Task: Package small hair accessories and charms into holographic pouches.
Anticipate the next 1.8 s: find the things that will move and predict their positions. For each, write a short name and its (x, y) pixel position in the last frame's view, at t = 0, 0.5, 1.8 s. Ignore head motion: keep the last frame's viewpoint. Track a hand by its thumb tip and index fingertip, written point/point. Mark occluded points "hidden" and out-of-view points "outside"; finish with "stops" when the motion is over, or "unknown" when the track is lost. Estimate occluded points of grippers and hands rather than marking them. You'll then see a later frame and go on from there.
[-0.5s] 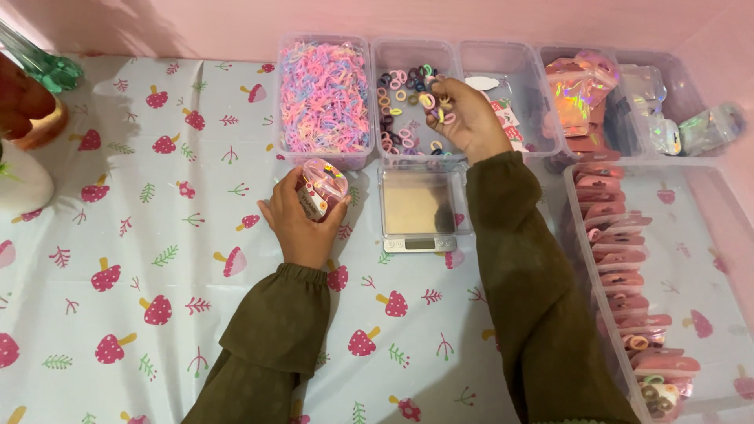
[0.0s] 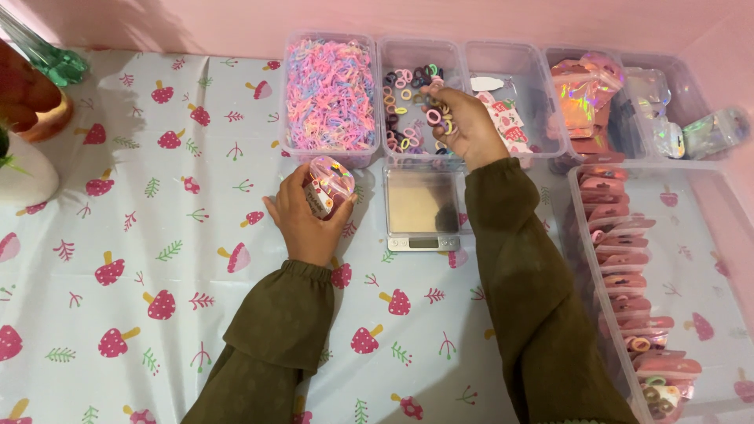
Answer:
pink holographic pouch: (329, 186) (331, 186) (391, 203)
handful of small colorful hair ties: (439, 117) (435, 123) (425, 174)
left hand: (355, 200)/(307, 168) (355, 201)/(309, 167) (400, 224)/(376, 183)
right hand: (431, 87)/(426, 93) (418, 101)/(418, 98) (388, 171)/(393, 171)

